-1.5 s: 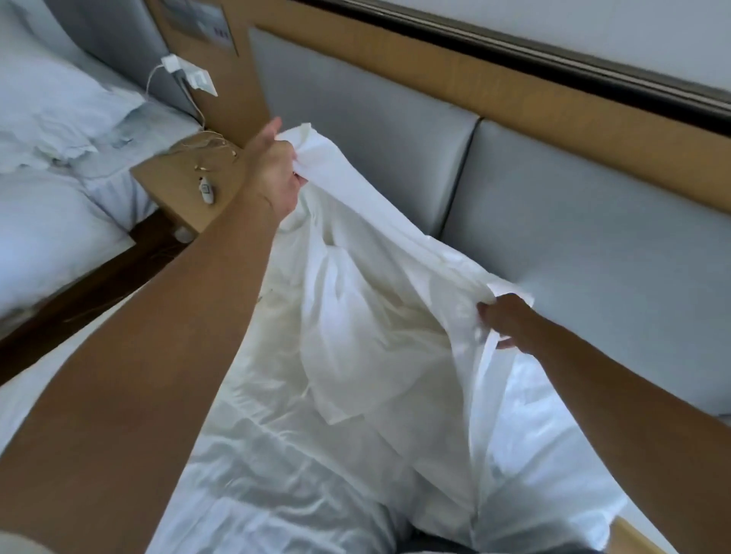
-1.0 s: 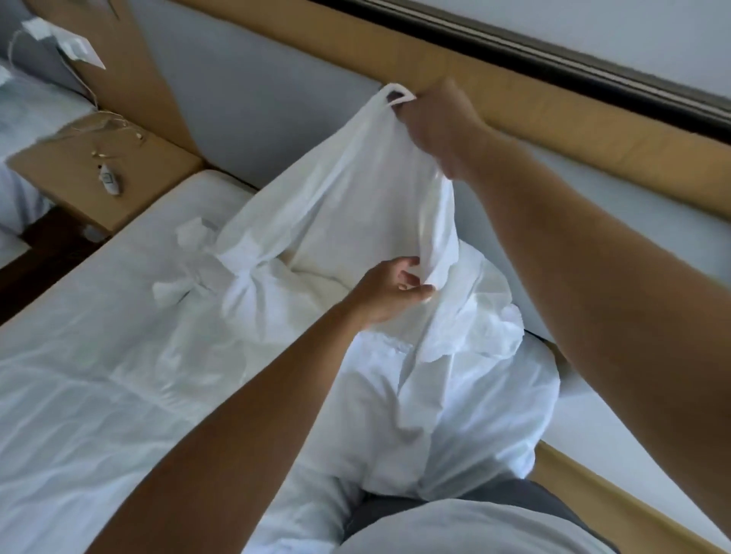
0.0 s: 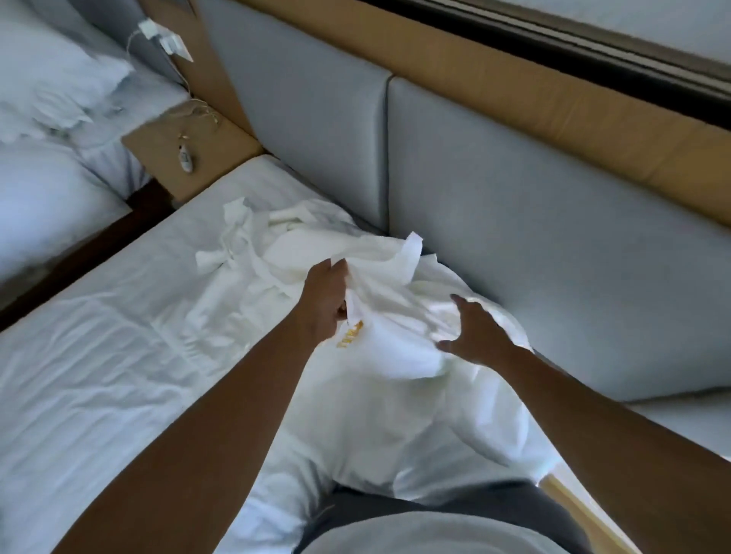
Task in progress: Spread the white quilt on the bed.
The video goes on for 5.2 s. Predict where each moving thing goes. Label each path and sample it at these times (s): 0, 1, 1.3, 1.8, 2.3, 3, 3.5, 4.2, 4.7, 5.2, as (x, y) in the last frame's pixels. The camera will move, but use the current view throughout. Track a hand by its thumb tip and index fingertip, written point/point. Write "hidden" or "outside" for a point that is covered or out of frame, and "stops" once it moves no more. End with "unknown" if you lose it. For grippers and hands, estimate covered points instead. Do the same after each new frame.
white duvet cover: (371, 337) (409, 404) (428, 429) (394, 420) (356, 373) (338, 356) (333, 339) (311, 300) (346, 345) (346, 380)
left hand: (353, 262)/(362, 268) (509, 479)/(493, 455) (415, 429)/(401, 421) (467, 471)/(475, 424) (316, 347)/(314, 327) (332, 345)/(340, 318) (405, 336)/(414, 317) (163, 122)/(155, 115) (311, 280)/(330, 286) (203, 277)/(236, 274)
right hand: (435, 344)/(455, 296) (433, 400)/(433, 393) (496, 520)/(499, 525) (398, 384)/(404, 382) (419, 494)/(423, 499) (332, 292)/(335, 297) (305, 197)/(310, 201) (335, 223)/(322, 207) (312, 289)/(302, 289) (348, 332)/(353, 332)

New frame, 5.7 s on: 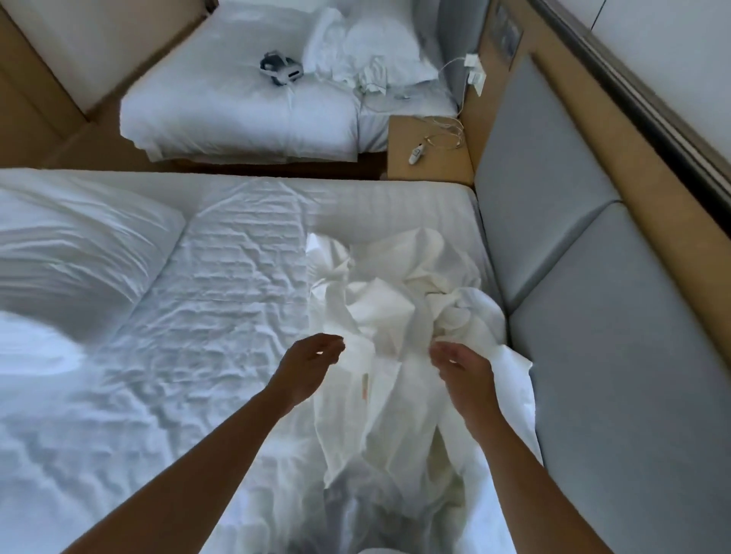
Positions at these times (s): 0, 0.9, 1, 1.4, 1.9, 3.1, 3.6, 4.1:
left hand: (340, 343)/(345, 342) outside outside outside outside outside outside outside
right hand: (431, 351)/(431, 346) (2, 501)/outside outside outside outside outside outside outside

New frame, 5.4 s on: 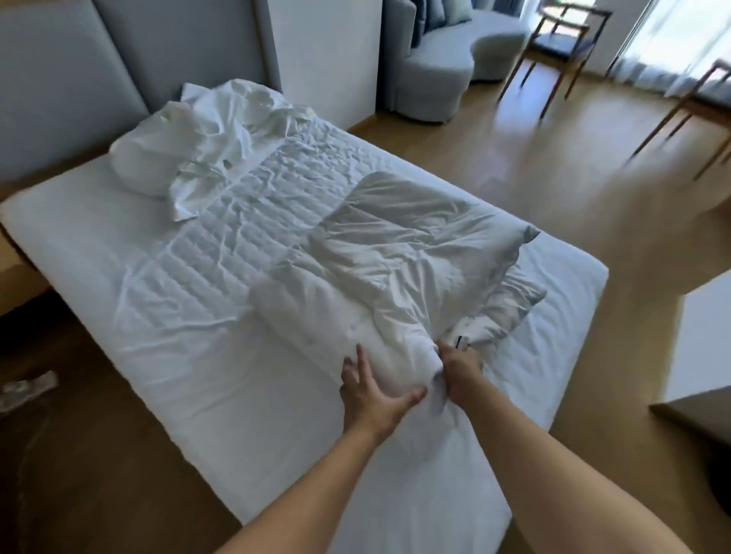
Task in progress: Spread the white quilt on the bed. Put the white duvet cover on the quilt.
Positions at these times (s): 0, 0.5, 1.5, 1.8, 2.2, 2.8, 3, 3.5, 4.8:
white padded quilt: (400, 280) (369, 275) (237, 186) (212, 163) (227, 186) (307, 238) (334, 248) (434, 308) (355, 285)
left hand: (426, 388)/(358, 344) (364, 353)/(351, 307) (155, 130)/(157, 117) (112, 129)/(107, 124) (173, 192)/(189, 187) (294, 271)/(307, 267) (338, 284)/(346, 278) (420, 291)/(432, 259) (368, 252)/(393, 225)
right hand: (429, 345)/(436, 353) (374, 308)/(376, 317) (177, 86)/(189, 91) (82, 115)/(118, 104) (188, 219)/(224, 222) (293, 324)/(327, 286) (342, 322)/(357, 308) (571, 462)/(571, 492) (369, 376)/(368, 383)

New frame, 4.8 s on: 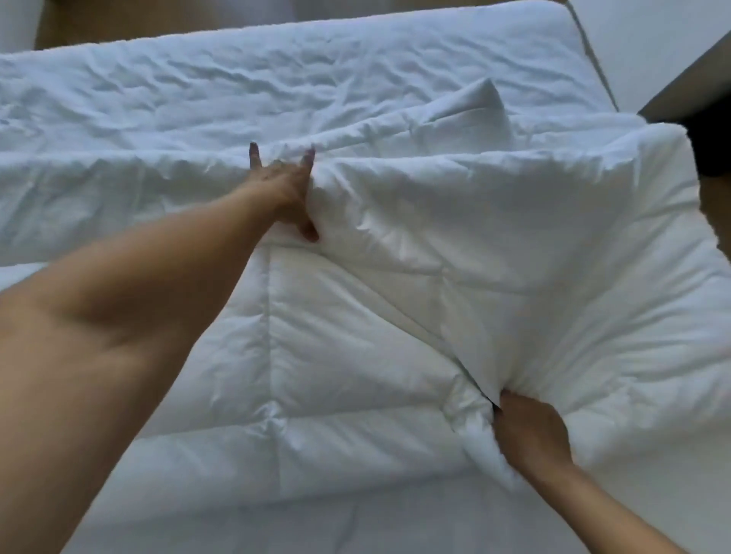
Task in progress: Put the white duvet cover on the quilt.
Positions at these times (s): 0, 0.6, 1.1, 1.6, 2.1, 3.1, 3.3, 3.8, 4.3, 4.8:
white padded quilt: (354, 308) (327, 323) (346, 354) (378, 448) (418, 534) outside outside outside (129, 381) (140, 229)
left hand: (318, 239)/(306, 159) (366, 445)/(353, 428) outside/(340, 512) outside outside outside outside outside outside (13, 245)/outside
right hand: (500, 406)/(501, 411) (379, 273)/(390, 252) (605, 537)/(650, 536) outside outside outside outside outside (16, 404)/(19, 411) (90, 341)/(167, 303)

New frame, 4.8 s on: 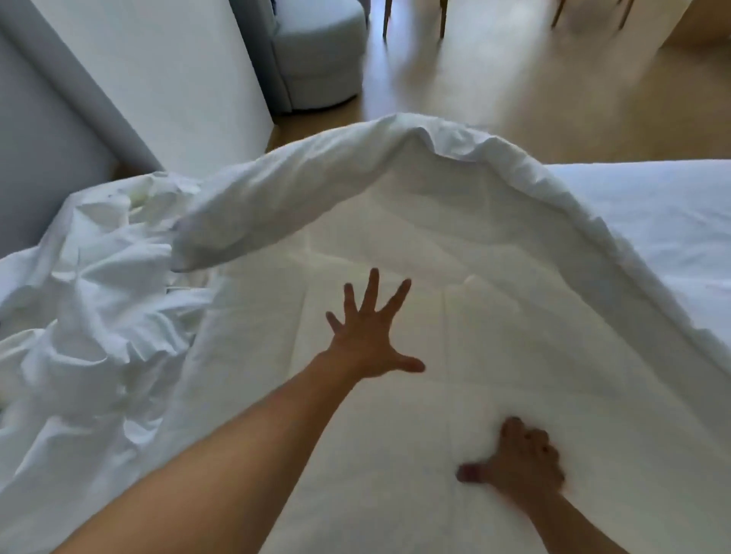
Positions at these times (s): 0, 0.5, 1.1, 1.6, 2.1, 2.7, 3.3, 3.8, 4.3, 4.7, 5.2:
white padded quilt: (445, 343) (501, 331) (518, 349) (494, 375) (542, 456) stops
left hand: (426, 368)/(406, 278) (467, 183)/(433, 179) (559, 277)/(581, 218) (471, 404)/(475, 361) (444, 542)/(443, 494) unknown
right hand: (450, 476)/(507, 439) (451, 460)/(502, 412) (516, 411)/(504, 438) (457, 460)/(500, 414) (494, 523)/(516, 492) unknown

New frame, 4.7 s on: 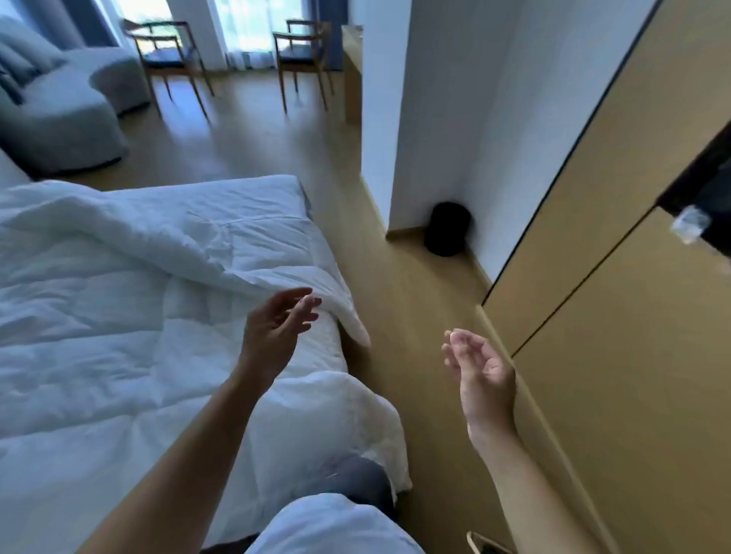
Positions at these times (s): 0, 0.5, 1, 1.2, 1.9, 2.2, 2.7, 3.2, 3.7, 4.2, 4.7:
white padded quilt: (148, 343) (148, 343) (163, 321) (178, 302) (210, 198) (208, 198) (208, 196) (213, 207) (173, 209) (137, 212) (93, 205)
left hand: (308, 300)/(313, 293) (289, 255)/(288, 252) (281, 265)/(286, 269) (271, 213)/(274, 217) (320, 131)/(302, 144) (280, 121)/(287, 135) (267, 117)/(259, 129) (277, 128)/(271, 128) (210, 142)/(207, 142) (116, 124)/(116, 148) (125, 144)/(121, 147)
right hand: (454, 337)/(451, 335) (357, 224)/(356, 224) (299, 264)/(297, 255) (306, 244)/(310, 241) (285, 101)/(282, 103) (283, 109)/(280, 112) (287, 123)/(286, 126) (241, 132)/(241, 140) (222, 132)/(222, 137) (150, 127)/(149, 136) (72, 145)/(91, 162)

